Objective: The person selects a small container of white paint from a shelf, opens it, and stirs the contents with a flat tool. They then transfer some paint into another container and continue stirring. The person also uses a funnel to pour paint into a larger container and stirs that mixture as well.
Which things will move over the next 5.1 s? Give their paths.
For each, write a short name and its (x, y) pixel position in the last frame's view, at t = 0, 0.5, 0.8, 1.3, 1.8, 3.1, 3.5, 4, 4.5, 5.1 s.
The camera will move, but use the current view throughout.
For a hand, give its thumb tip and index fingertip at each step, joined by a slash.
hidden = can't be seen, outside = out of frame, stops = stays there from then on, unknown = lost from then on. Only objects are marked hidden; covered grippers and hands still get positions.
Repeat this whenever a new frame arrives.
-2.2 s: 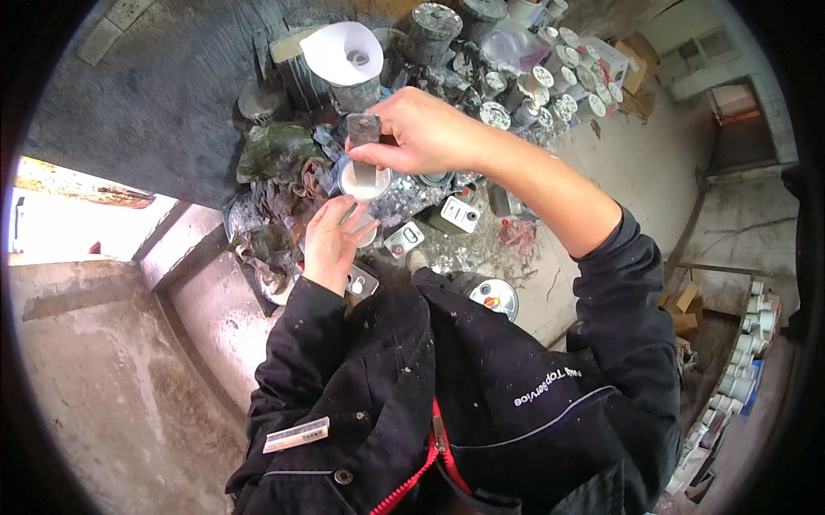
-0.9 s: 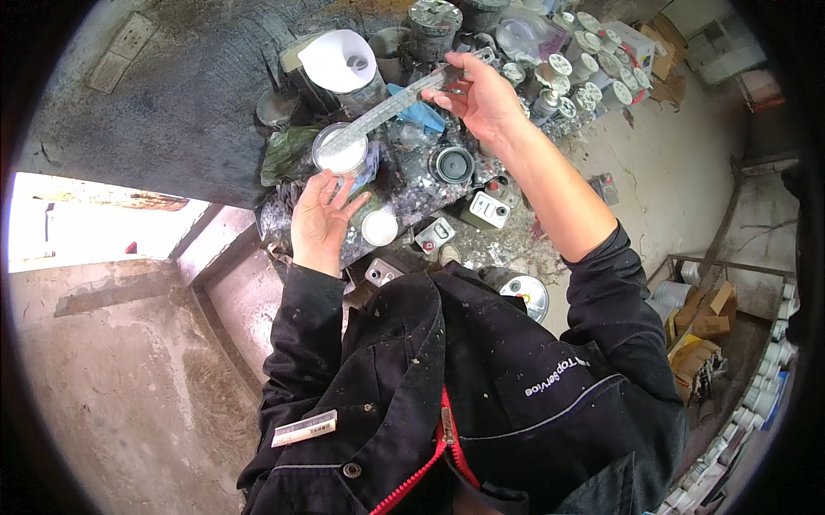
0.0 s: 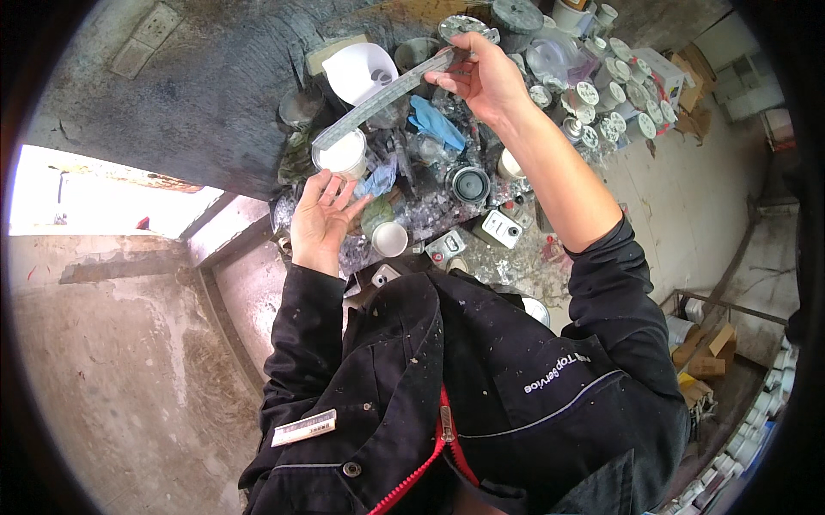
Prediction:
flat metal stirring ruler: (396, 89) (390, 89) (417, 41) (419, 48) (434, 40) (489, 70) (467, 47) (407, 47) (400, 56) (400, 56)
small clear plastic cup: (339, 151) (327, 144) (300, 116) (311, 76) (306, 74) (347, 48) (338, 49) (335, 55) (334, 48) (291, 75)
left hand: (323, 172)/(327, 172) (307, 161)/(316, 160) (281, 134)/(291, 131) (293, 86)/(294, 89) (301, 88)/(297, 91) (339, 86)/(339, 84) (342, 88)/(339, 87) (344, 95)/(340, 92) (343, 80)/(340, 75) (275, 95)/(282, 91)
right hand: (456, 37)/(443, 47) (444, 42)/(430, 50) (472, 7)/(453, 19) (425, 22)/(424, 49) (445, 20)/(436, 26) (544, 66)/(524, 65) (500, 21)/(484, 28) (398, 40)/(426, 40) (395, 105)/(387, 91) (398, 95)/(399, 90)

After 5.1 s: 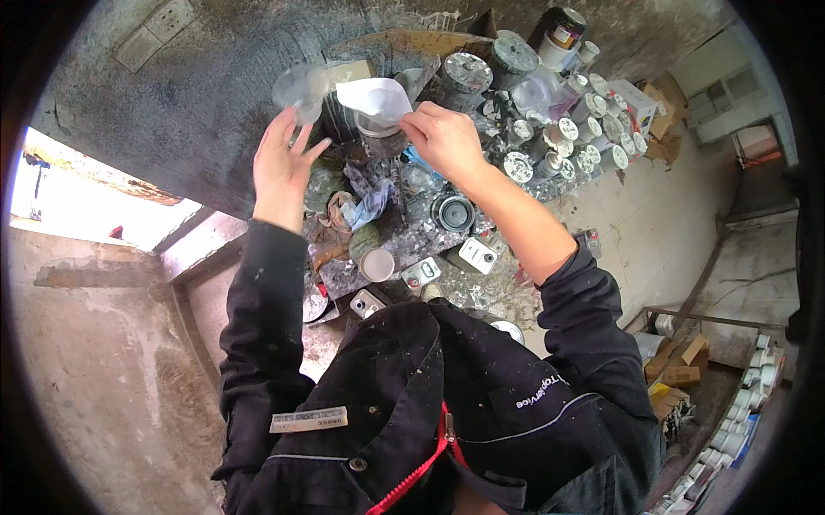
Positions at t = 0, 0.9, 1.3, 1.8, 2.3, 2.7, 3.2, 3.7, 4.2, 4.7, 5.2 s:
flat metal stirring ruler: (420, 81) (420, 81) (420, 81) (420, 81) (420, 81) (420, 81) (420, 81) (420, 81) (420, 81) (438, 238) (365, 372)
small clear plastic cup: (300, 94) (344, 226) (345, 232) (359, 236) (449, 186) (491, 178) hidden hidden hidden hidden hidden
white paper strainer funnel: (375, 100) (374, 33) (372, 44) (380, 109) (505, 183) stops
spray gun with paint cup: (379, 135) (379, 135) (379, 135) (379, 135) (379, 135) (379, 135) (379, 135) (379, 135) (383, 125) (405, 269) (349, 371)
left hand: (285, 113)/(287, 109) (327, 245)/(333, 240) (330, 251)/(336, 246) (342, 253)/(346, 248) (430, 199)/(428, 195) (488, 197)/(487, 191) (348, 224)/(330, 218) (348, 227)/(328, 213) (396, 179)/(380, 173) (392, 295)/(372, 278) (352, 368)/(335, 353)
right hand: (405, 127)/(406, 121) (420, 81)/(426, 74) (417, 98)/(418, 91) (414, 156)/(414, 148) (513, 218)/(515, 207) (516, 254)/(531, 232) (521, 287)/(528, 268) (519, 293)/(520, 276) (520, 274)/(522, 259) (430, 234)/(424, 207) (375, 371)/(367, 363)

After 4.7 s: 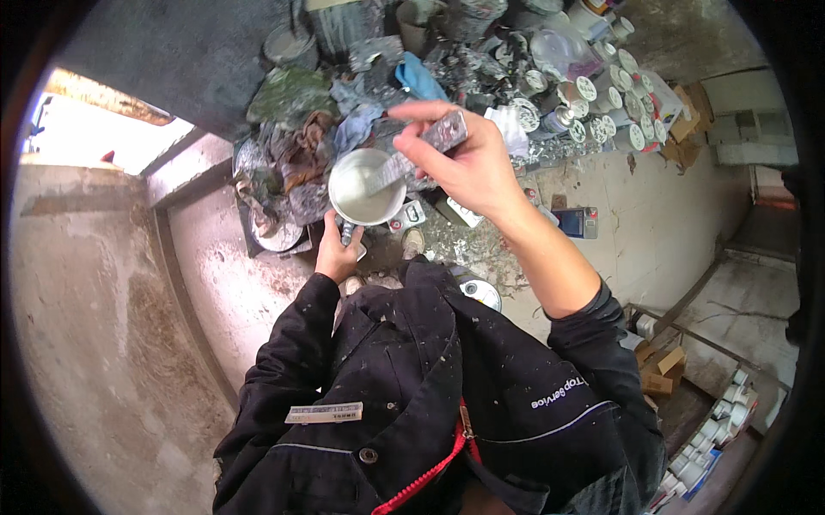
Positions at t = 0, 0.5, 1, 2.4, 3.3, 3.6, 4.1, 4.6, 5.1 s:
flat metal stirring ruler: (410, 158) (307, 301) (304, 322) (337, 304) (339, 317) (341, 318) (344, 312) (345, 308) (345, 303)
spray gun with paint cup: (366, 189) (294, 303) (291, 317) (319, 309) (322, 311) stops
left hand: (360, 227)/(342, 206) (310, 303)/(294, 285) (309, 313)/(294, 293) (321, 307)/(307, 286) stops
right hand: (395, 144)/(396, 116) (313, 305)/(307, 293) (312, 324)/(304, 314) (343, 311)/(343, 300) (342, 316)/(341, 305) (344, 314)/(342, 304) (346, 314)/(345, 304) stops

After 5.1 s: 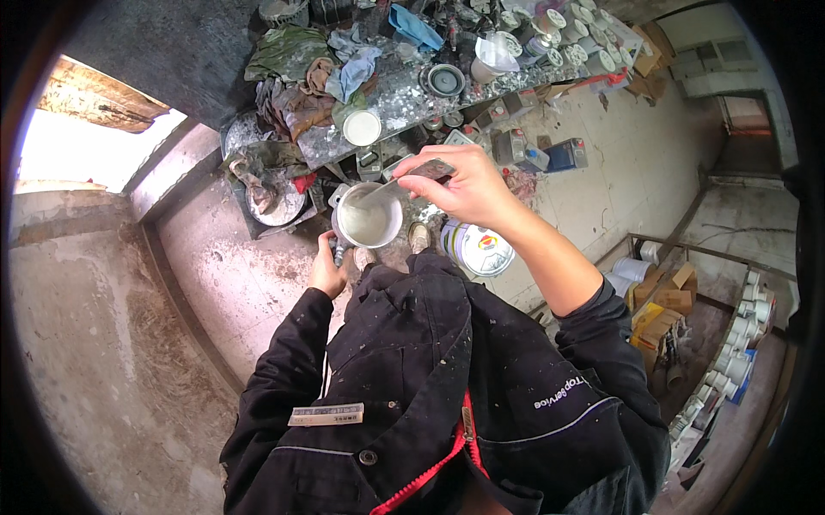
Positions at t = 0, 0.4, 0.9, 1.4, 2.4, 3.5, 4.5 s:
flat metal stirring ruler: (398, 185) (394, 198) (394, 197) (397, 194) (396, 180) (398, 176) (417, 177)
spray gun with paint cup: (367, 215) (368, 216) (368, 216) (371, 215) (370, 212) (370, 210) (356, 201)
left hand: (351, 252)/(333, 232) (350, 250)/(332, 231) (349, 249)/(332, 229) (351, 251)/(333, 231) (352, 248)/(335, 228) (353, 246)/(336, 226) (336, 232)/(317, 215)
right hand: (405, 185)/(401, 178) (402, 182)/(400, 179) (400, 185)/(394, 177) (398, 184)/(396, 178) (404, 177)/(402, 171) (403, 174)/(401, 169) (437, 157)/(427, 159)

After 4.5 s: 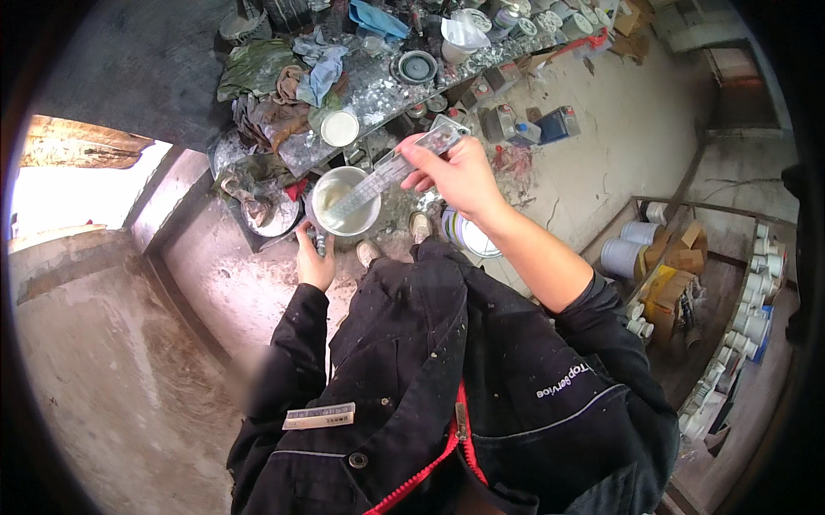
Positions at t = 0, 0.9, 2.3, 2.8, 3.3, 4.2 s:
flat metal stirring ruler: (391, 171) (403, 169) (436, 75) outside outside outside
spray gun with paint cup: (344, 202) (327, 189) (369, 160) (333, 38) (305, 15) outside
left hand: (329, 236)/(308, 221) (335, 229)/(311, 212) (385, 203)/(368, 185) (366, 80)/(350, 76) (342, 48)/(325, 50) (369, 40)/(345, 44)
right hand: (407, 149)/(398, 152) (487, 153)/(467, 152) (455, 52)/(434, 46) (504, 217)/(507, 220) (509, 249)/(508, 252) (476, 174)/(486, 189)

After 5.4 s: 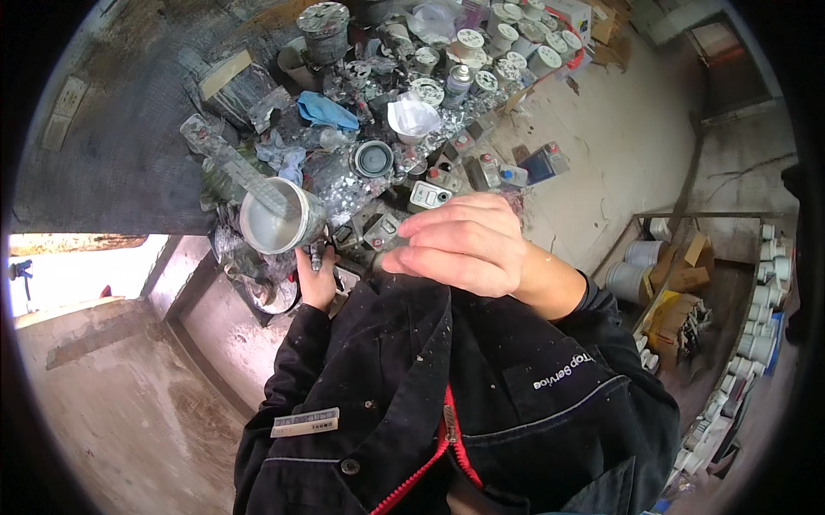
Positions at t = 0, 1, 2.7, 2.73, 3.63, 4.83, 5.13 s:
flat metal stirring ruler: (237, 167) (262, 147) (273, 144) (272, 143) (326, 135) (281, 147) (282, 144)
spray gun with paint cup: (281, 216) (299, 203) (307, 200) (307, 199) (347, 189) (312, 203) (312, 199)
left hand: (329, 249)/(311, 231) (345, 243)/(328, 222) (352, 244)/(338, 225) (352, 244)/(338, 226) (367, 242)/(347, 232) (353, 247)/(342, 234) (354, 245)/(341, 231)
right hand: (391, 261)/(411, 252) (411, 237)/(455, 253) (423, 232)/(461, 253) (423, 232)/(462, 253) (445, 189)/(470, 209) (430, 235)/(472, 248) (426, 238)/(470, 250)

